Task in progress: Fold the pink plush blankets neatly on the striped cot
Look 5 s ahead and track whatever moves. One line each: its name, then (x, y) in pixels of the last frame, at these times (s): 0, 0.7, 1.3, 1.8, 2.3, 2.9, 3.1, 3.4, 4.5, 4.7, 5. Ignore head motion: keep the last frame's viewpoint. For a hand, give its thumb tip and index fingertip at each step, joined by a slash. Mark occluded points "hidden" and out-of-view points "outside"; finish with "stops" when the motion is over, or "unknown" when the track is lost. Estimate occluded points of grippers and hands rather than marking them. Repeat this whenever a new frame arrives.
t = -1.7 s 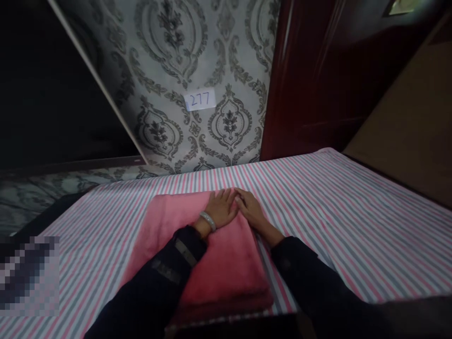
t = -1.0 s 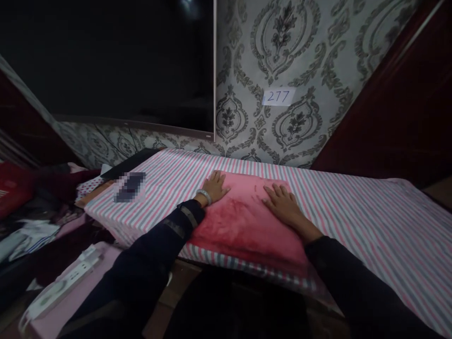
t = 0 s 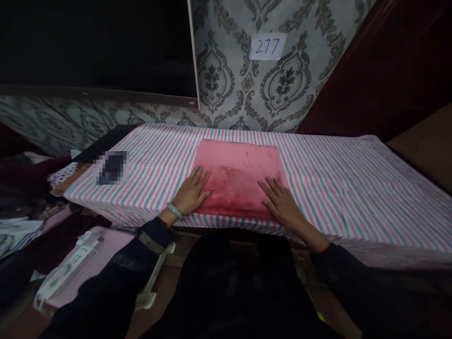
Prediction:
left hand: (210, 191)/(210, 173) (206, 189)/(206, 173) (208, 196)/(206, 180) (207, 200)/(207, 184) (205, 197)/(204, 183) (237, 216)/(239, 198) (238, 216)/(238, 198) (237, 214)/(238, 198) (269, 176)/(276, 166) (274, 161)/(275, 152) (273, 153)/(272, 151)
right hand: (261, 200)/(257, 183) (262, 199)/(257, 184) (197, 171)/(191, 160) (194, 160)/(192, 155) (197, 162)/(193, 151) (223, 170)/(217, 159) (228, 158)/(223, 149) (228, 156)/(224, 148) (248, 213)/(240, 194) (249, 213)/(240, 193) unknown

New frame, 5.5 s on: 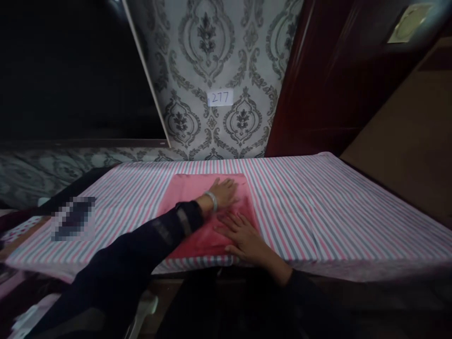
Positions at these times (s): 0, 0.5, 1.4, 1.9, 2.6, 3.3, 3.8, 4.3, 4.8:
left hand: (238, 199)/(239, 185) (225, 263)/(228, 238) (184, 235)/(178, 217) (184, 238)/(180, 221) (182, 237)/(179, 219) (195, 247)/(198, 225) (199, 245)/(200, 224) (226, 255)/(231, 232) (232, 258)/(232, 233)
right hand: (220, 252)/(213, 229) (203, 209)/(199, 195) (167, 208)/(165, 198) (170, 187)/(173, 188) (178, 202)/(175, 191) (197, 186)/(195, 181) (208, 201)/(203, 189) (222, 192)/(217, 183) (233, 177)/(234, 171)

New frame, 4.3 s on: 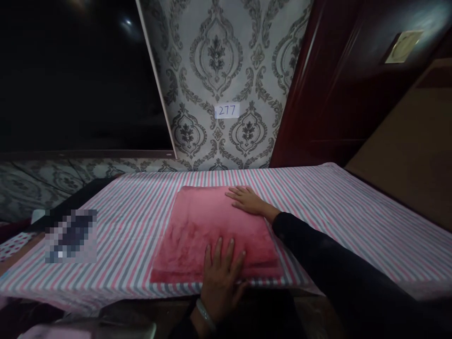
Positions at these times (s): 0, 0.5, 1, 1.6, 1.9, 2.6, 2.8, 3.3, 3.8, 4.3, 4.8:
left hand: (240, 276)/(245, 250) (247, 280)/(246, 250) (245, 277)/(247, 251) (197, 260)/(195, 236) (187, 272)/(186, 246) (182, 270)/(183, 247) (182, 268)/(182, 248) (183, 271)/(183, 251) (184, 268)/(184, 249) (182, 266)/(184, 247) (199, 245)/(194, 224)
right hand: (231, 204)/(225, 195) (242, 189)/(241, 181) (252, 252)/(248, 231) (265, 261)/(259, 238) (267, 267)/(261, 242) (177, 248)/(169, 234) (171, 236)/(166, 224) (174, 202)/(176, 202) (180, 206)/(178, 194) (213, 254)/(207, 234) (238, 249)/(234, 229)

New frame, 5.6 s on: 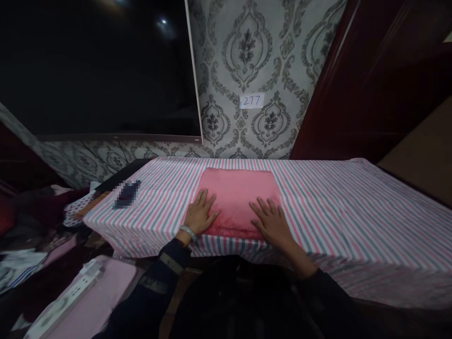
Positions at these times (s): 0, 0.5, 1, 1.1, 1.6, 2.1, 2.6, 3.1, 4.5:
left hand: (218, 211)/(214, 196) (217, 199)/(221, 188) (220, 184)/(222, 176) (220, 180)/(221, 175) (220, 172)/(218, 165) (244, 194)/(251, 183) (238, 177)/(240, 172) (262, 192)/(268, 183) (233, 198)/(232, 184)
right hand: (252, 218)/(250, 204) (205, 219)/(201, 206) (204, 224)/(199, 208) (204, 224)/(199, 208) (204, 222)/(198, 205) (225, 229)/(217, 210) (224, 227)/(218, 209) (244, 223)/(238, 205) (246, 228)/(240, 210)

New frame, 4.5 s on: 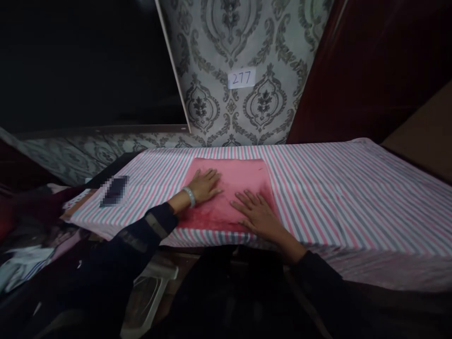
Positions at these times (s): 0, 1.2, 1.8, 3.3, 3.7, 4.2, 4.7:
left hand: (222, 190)/(221, 175) (194, 224)/(194, 208) (197, 225)/(194, 209) (215, 225)/(214, 211) (214, 224)/(213, 210) (229, 230)/(231, 210) (255, 201)/(262, 188)
right hand: (235, 221)/(229, 202) (182, 217)/(173, 204) (184, 178)/(185, 177) (218, 174)/(214, 166) (218, 171)/(216, 163) (242, 220)/(232, 204) (241, 227)/(233, 207)

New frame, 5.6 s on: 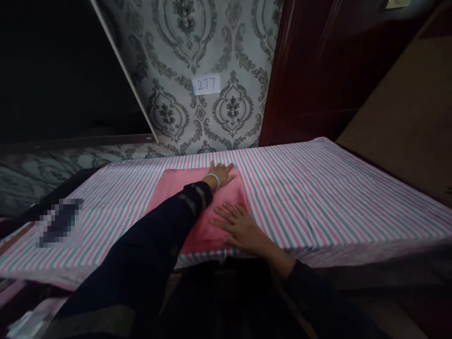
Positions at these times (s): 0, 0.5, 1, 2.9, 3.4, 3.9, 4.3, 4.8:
folded pink plush blanket: (205, 209) (205, 209) (205, 209) (215, 203) (215, 203) (211, 200) (210, 200) (211, 204)
left hand: (236, 175)/(232, 164) (177, 224)/(178, 205) (162, 254)/(163, 225) unknown
right hand: (219, 242)/(209, 222) (224, 250)/(215, 223) (244, 241)/(234, 223) (237, 168)/(238, 169) (240, 165)/(243, 156) (250, 198)/(248, 188) (246, 206)/(246, 189) (252, 214)/(250, 199)

